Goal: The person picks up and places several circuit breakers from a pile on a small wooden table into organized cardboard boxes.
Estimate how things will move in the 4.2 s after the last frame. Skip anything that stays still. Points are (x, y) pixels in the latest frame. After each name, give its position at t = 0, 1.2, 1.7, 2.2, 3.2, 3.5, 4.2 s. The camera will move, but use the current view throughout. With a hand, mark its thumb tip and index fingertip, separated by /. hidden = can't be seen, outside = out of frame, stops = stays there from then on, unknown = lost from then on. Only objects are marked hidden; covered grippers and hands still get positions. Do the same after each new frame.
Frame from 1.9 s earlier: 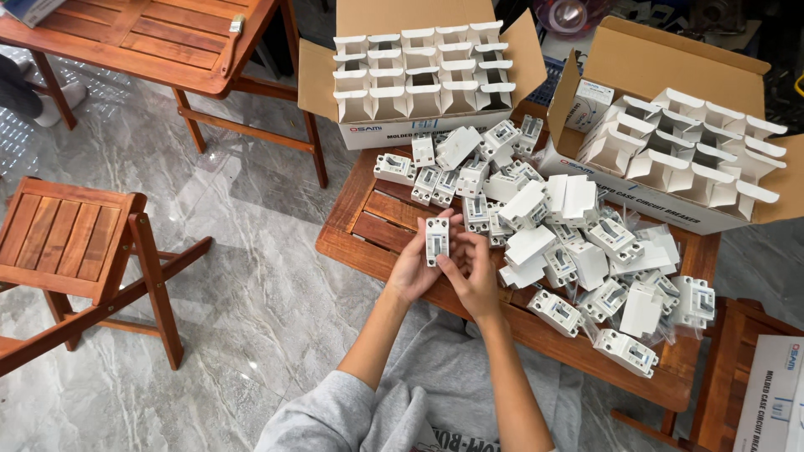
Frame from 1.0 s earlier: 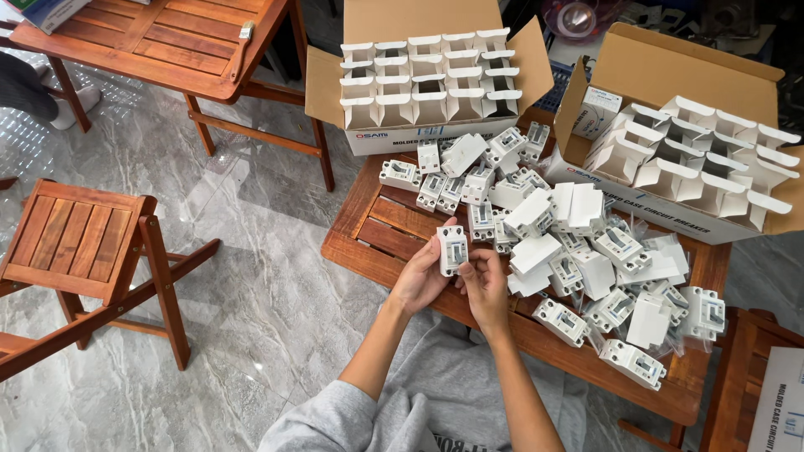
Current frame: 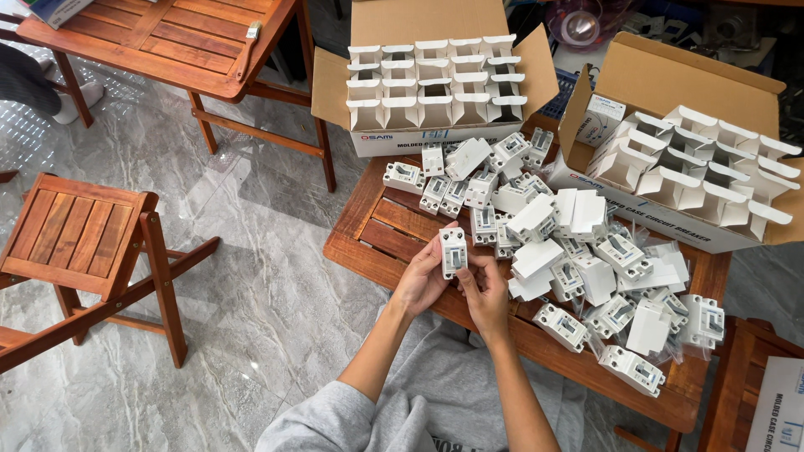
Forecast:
right hand: (461, 266)/(465, 256) (468, 268)/(464, 271) (473, 265)/(467, 271) (447, 270)/(461, 238) (448, 268)/(455, 247) (456, 266)/(465, 254) (450, 267)/(457, 246)

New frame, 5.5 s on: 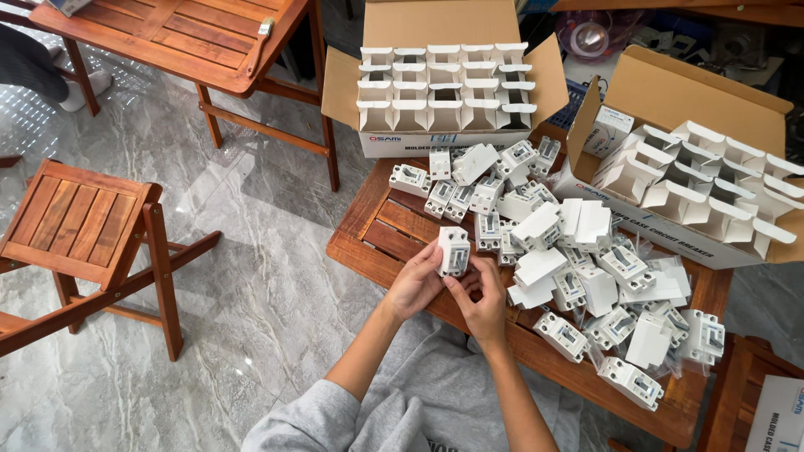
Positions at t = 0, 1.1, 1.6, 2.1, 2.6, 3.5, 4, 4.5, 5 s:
white circuit breaker: (454, 251) (461, 252) (465, 258) (465, 261) (465, 262) (469, 262) (475, 262) (473, 264) (478, 274)
left hand: (440, 247)/(451, 232) (447, 256)/(450, 234) (451, 260)/(454, 240) (454, 259)/(457, 236) (455, 260)/(456, 238) (459, 264)/(460, 238) (465, 267)/(467, 243) (457, 261)/(461, 243) (464, 267)/(466, 243)
right hand: (449, 276)/(468, 253) (477, 269)/(480, 244) (487, 267)/(489, 244) (483, 268)/(477, 248) (482, 268)/(479, 246) (487, 271)/(476, 245) (490, 268)/(475, 255) (469, 277)/(478, 244) (470, 282)/(480, 256)

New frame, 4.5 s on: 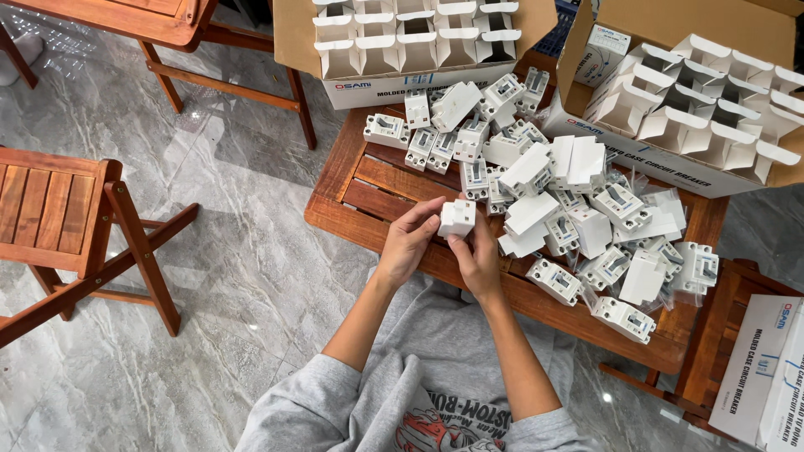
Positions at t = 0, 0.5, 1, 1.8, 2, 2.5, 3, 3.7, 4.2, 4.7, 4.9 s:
white circuit breaker: (457, 218) (463, 229) (454, 209) (451, 222) (451, 223) (455, 221) (452, 223) (461, 219) (467, 232) (476, 231) (473, 229)
left hand: (439, 217)/(443, 197) (448, 223)/(448, 197) (436, 212)/(439, 189) (441, 220)/(442, 204) (439, 218)/(440, 202) (434, 211)/(446, 197) (432, 206)/(443, 200) (465, 211)/(452, 200) (526, 189)/(523, 177) (708, 56)/(659, 64) (711, 57)/(643, 91)
right hand: (454, 233)/(461, 197) (455, 239)/(464, 210) (458, 231)/(473, 197) (476, 226)/(465, 197) (477, 224)/(466, 197) (482, 223)/(471, 198) (472, 221)/(458, 203) (449, 233)/(457, 207) (450, 240)/(466, 216) (463, 237)/(469, 214) (455, 236)/(465, 214)

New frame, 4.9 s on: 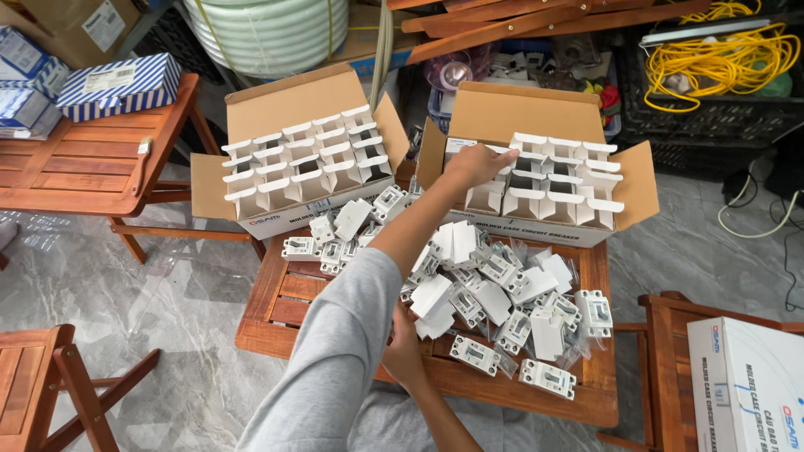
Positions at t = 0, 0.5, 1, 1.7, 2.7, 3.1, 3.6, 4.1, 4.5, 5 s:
white circuit breaker: (379, 322) (373, 319) (367, 317) (334, 364) (335, 323) (338, 323) (346, 326) (353, 332) stops
small white cardboard box: (498, 158) (494, 159) (479, 127) (336, 326) (350, 328) (352, 330) (355, 331) stops
small clear bag of screws: hidden hidden hidden hidden hidden hidden hidden hidden (589, 366) (518, 337)
left hand: (520, 149)/(490, 179) (520, 156)/(483, 173) (462, 122)/(446, 144) (350, 347)/(317, 309) (363, 343)/(331, 312) (371, 348)/(335, 318) (372, 348)/(337, 314) (375, 352)/(340, 319) stops
right hand: (361, 332)/(369, 310) (355, 329)/(369, 295) (362, 330)/(375, 310) (318, 384)/(344, 341) (326, 341)/(344, 314) (332, 340)/(350, 312) (345, 343)/(350, 315) (387, 358)/(389, 347) (578, 361)/(596, 365) (523, 338)/(526, 331)

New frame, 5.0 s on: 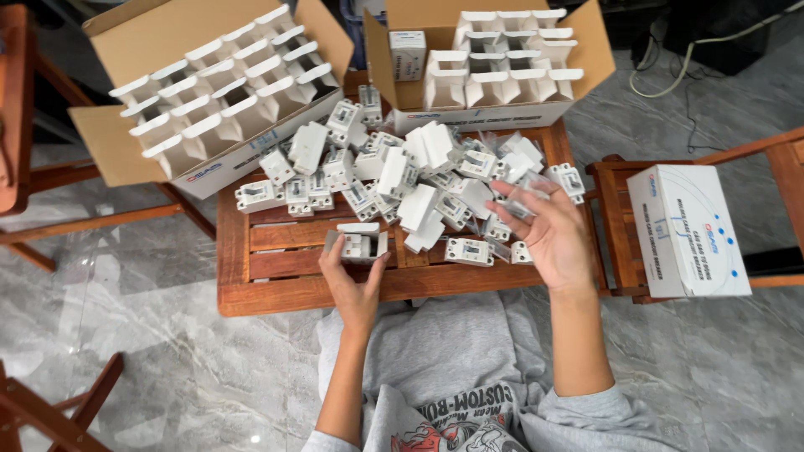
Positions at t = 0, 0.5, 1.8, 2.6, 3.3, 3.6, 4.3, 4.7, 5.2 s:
small white cardboard box: (358, 245) (356, 245) (352, 252) (349, 259) (349, 259) (350, 258) (359, 255) (412, 159) (411, 7)
small clear bag of screws: (528, 195) (411, 237) hidden hidden hidden hidden hidden hidden hidden
left hand: (386, 255)/(341, 235) (382, 255)/(336, 233) (376, 258)/(334, 248) (357, 265)/(347, 261) (352, 268)/(350, 259) (348, 270)/(347, 258) (357, 274)/(342, 240) (386, 213)/(368, 178) (452, 144)/(429, 107)
right hand: (533, 193)/(534, 186) (413, 237)/(404, 224) (372, 240)/(363, 234) (368, 261)/(369, 254) (368, 259)/(358, 254) (370, 261)/(358, 258) (368, 269)/(367, 258) (423, 182)/(421, 149) (411, 18)/outside

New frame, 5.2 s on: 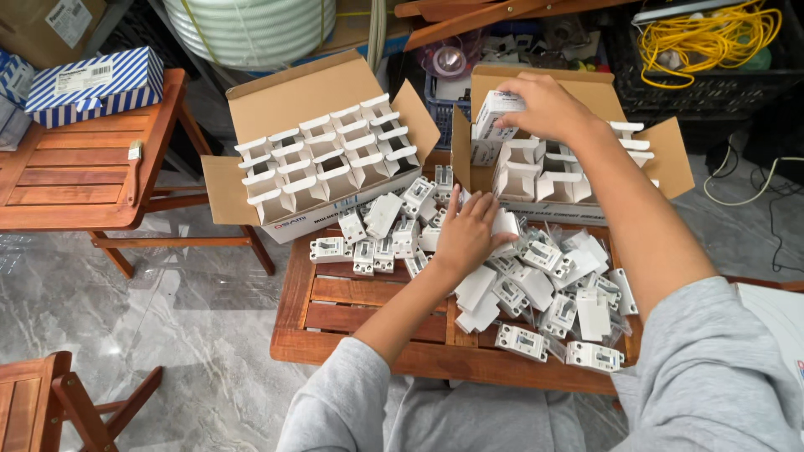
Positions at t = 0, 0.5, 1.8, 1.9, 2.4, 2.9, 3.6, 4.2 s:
small white cardboard box: (498, 117) (492, 100) (484, 158) stops
white circuit breaker: (546, 259) (546, 259) (546, 259) (546, 259) (546, 259) (500, 281) (429, 315) (396, 297)
left hand: (518, 236)/(499, 198) (517, 238)/(495, 200) (488, 265)/(484, 231) (465, 302)/(463, 271) (415, 375)/(421, 358) (468, 372)/(475, 351) (404, 336)/(431, 324) (381, 303)/(394, 285)
right hand: (495, 125)/(497, 89) (491, 105)/(490, 77) (453, 191)/(451, 180) (447, 227)/(439, 211) (494, 358)/(486, 350) (551, 286)/(573, 257) (442, 308)/(428, 288) (406, 310)/(402, 284)

